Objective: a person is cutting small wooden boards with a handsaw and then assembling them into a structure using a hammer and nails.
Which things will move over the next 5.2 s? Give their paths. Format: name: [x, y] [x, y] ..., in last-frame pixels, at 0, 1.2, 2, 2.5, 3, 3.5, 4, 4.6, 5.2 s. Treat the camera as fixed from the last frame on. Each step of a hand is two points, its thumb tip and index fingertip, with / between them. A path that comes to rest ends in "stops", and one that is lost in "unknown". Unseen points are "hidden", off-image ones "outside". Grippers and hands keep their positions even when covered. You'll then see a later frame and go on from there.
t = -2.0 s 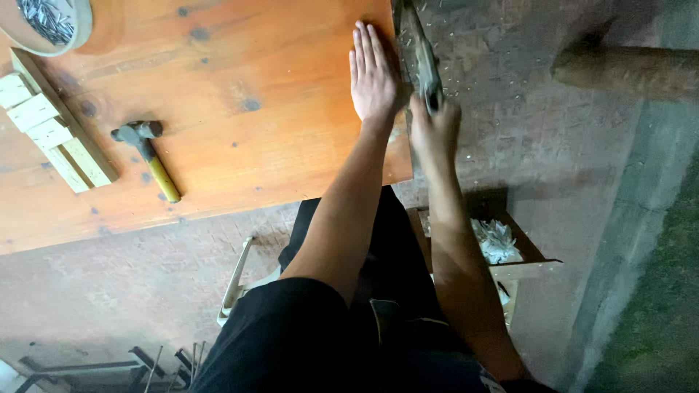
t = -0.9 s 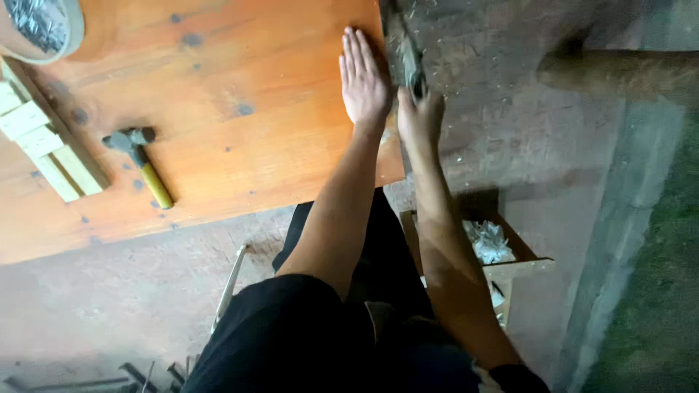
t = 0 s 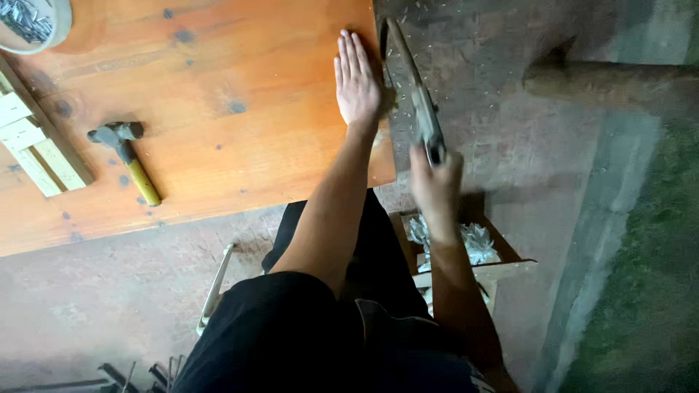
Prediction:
hacksaw with yellow-green blade: [416, 87] [416, 78] [409, 69] [413, 74] [416, 74] [409, 64] [411, 52] [491, 73] [479, 207]
left hand: [371, 83]/[352, 36] [363, 70]/[353, 30] [366, 70]/[353, 33] [367, 70]/[354, 35] [366, 72]/[354, 36] [368, 75]/[357, 37] [371, 75]/[359, 37] [370, 74]/[362, 31] [327, 137]/[345, 106]
right hand: [415, 146]/[411, 163] [413, 134]/[417, 150] [405, 131]/[409, 148] [411, 130]/[413, 152] [413, 122]/[422, 142] [409, 106]/[420, 118] [411, 99]/[411, 113] [488, 92]/[489, 107] [467, 234]/[473, 227]

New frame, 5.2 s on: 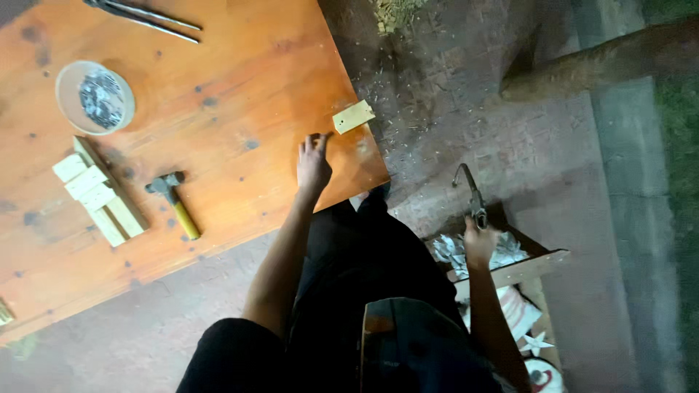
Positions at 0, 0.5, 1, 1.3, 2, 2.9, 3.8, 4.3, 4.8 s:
hacksaw with yellow-green blade: [471, 194] [482, 224] [491, 202] [465, 165] [278, 128] [286, 124] stops
small wooden board: [353, 117] [364, 111] [361, 109] [346, 125] [191, 216] [137, 230] [117, 214] stops
left hand: [323, 162]/[332, 133] [360, 126]/[354, 111] [353, 121]/[356, 106] [343, 144]/[333, 108] [197, 237]/[160, 219] [119, 249]/[95, 239] [100, 234]/[75, 218] [67, 236]/[100, 222] [111, 260]/[106, 236]
right hand: [471, 225]/[476, 219] [480, 239]/[481, 246] [488, 227]/[483, 230] [455, 224]/[454, 241] [280, 209]/[298, 198] [161, 227]/[158, 220] [120, 222]/[133, 201] [55, 265]/[57, 239] [176, 152]/[180, 131]

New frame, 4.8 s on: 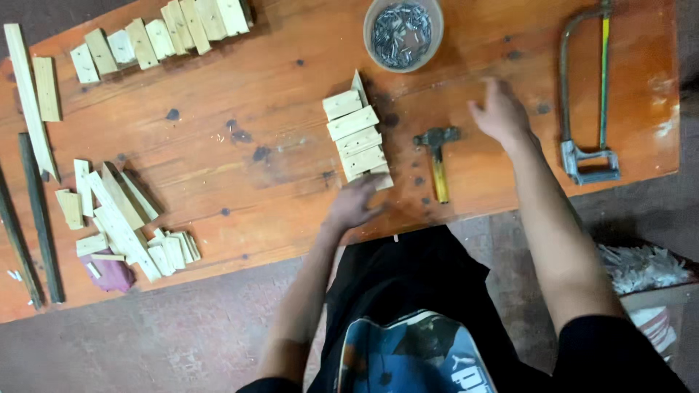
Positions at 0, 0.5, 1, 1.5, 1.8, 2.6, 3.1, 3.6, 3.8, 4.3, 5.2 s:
left hand: [389, 205]/[387, 179] [356, 211]/[349, 192] [369, 206]/[365, 194] [374, 184]/[378, 163] [374, 184]/[382, 164] [373, 185]/[382, 164] [372, 186]/[382, 164] [371, 188]/[382, 164] [372, 187]/[381, 164] [375, 184]/[382, 164] [375, 182]/[382, 163]
right hand: [473, 102]/[485, 80] [404, 44]/[396, 44] [397, 39]/[400, 31] [389, 148]/[390, 135] [390, 151]/[392, 135] [390, 155]/[387, 145] [383, 153]/[383, 152] stops

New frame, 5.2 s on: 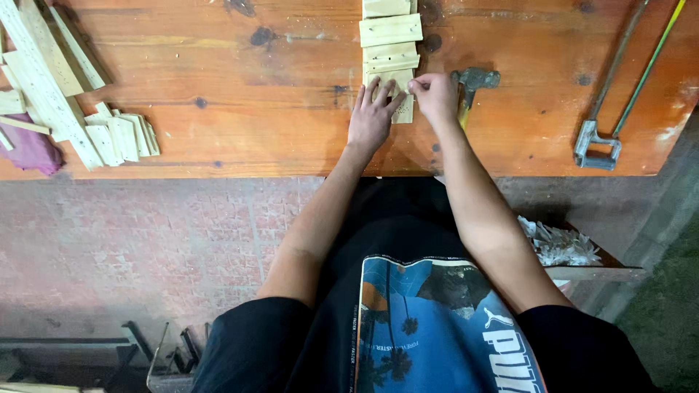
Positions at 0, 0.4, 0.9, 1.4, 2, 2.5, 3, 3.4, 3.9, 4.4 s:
hammer with yellow handle: [466, 102] [466, 102] [466, 102] [481, 96] [427, 111] [439, 106] [435, 105] [431, 107] [433, 103] [435, 111]
left hand: [387, 116]/[402, 96] [386, 111]/[405, 92] [386, 118]/[401, 95] [389, 115]/[386, 116] [391, 87]/[373, 102] [392, 86]/[381, 93] [398, 87]/[387, 97] [399, 89]/[393, 104] [397, 88]/[386, 99] [397, 85]/[388, 95]
right hand: [411, 83]/[409, 84] [409, 79]/[410, 83] [438, 108]/[469, 98] [458, 106]/[477, 114] [427, 126]/[434, 131] [432, 115]/[440, 131] [430, 117]/[440, 128] [428, 119]/[436, 130] [429, 115]/[436, 125] [434, 114]/[438, 126]

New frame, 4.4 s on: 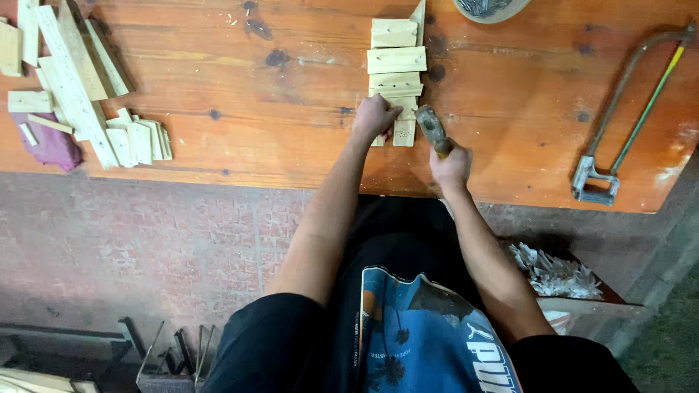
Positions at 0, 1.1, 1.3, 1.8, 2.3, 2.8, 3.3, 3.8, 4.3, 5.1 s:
hammer with yellow handle: [437, 136] [432, 126] [444, 130] [478, 124] [475, 127] [465, 139] stops
left hand: [402, 109]/[393, 118] [394, 102]/[352, 75] [395, 104]/[346, 74] [388, 109]/[362, 83] [384, 125]/[368, 99] [381, 127]/[367, 100] [380, 135]/[405, 133] [403, 177]/[410, 155] [390, 155]/[388, 141] [379, 147]/[377, 135]
right hand: [436, 140]/[439, 151] [432, 139]/[439, 148] [439, 140]/[441, 149] [462, 132]/[473, 146] [446, 135]/[467, 123] [405, 128]/[424, 101] [368, 200]/[364, 174] [499, 105]/[506, 90] outside outside

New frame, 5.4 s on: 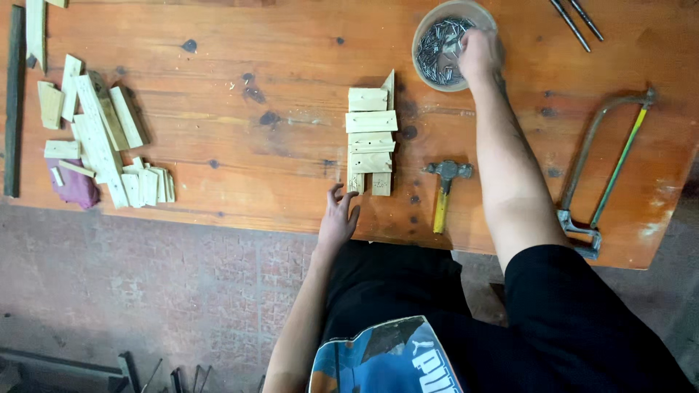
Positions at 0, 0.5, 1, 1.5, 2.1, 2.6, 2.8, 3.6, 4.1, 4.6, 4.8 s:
hammer with yellow handle: [443, 192] [443, 192] [443, 192] [443, 192] [443, 192] [443, 192] [443, 192] [443, 192] [443, 192] [447, 184] [417, 190]
left hand: [358, 205]/[357, 195] [361, 209]/[360, 199] [355, 205]/[357, 187] [353, 205]/[362, 179] [352, 207]/[360, 175] [352, 207]/[361, 174] [349, 207]/[360, 175] [349, 206]/[360, 174] [355, 200]/[352, 177] [353, 208]/[353, 181] [352, 210]/[354, 183]
right hand: [468, 51]/[458, 48] [464, 28]/[461, 27] [409, 100]/[409, 106] [366, 170]/[368, 159] [364, 165]/[370, 153] [360, 167]/[362, 164] [364, 165]/[364, 161] [366, 163]/[366, 163] [418, 186]/[450, 187] [432, 200]/[446, 202] [396, 204]/[407, 209]

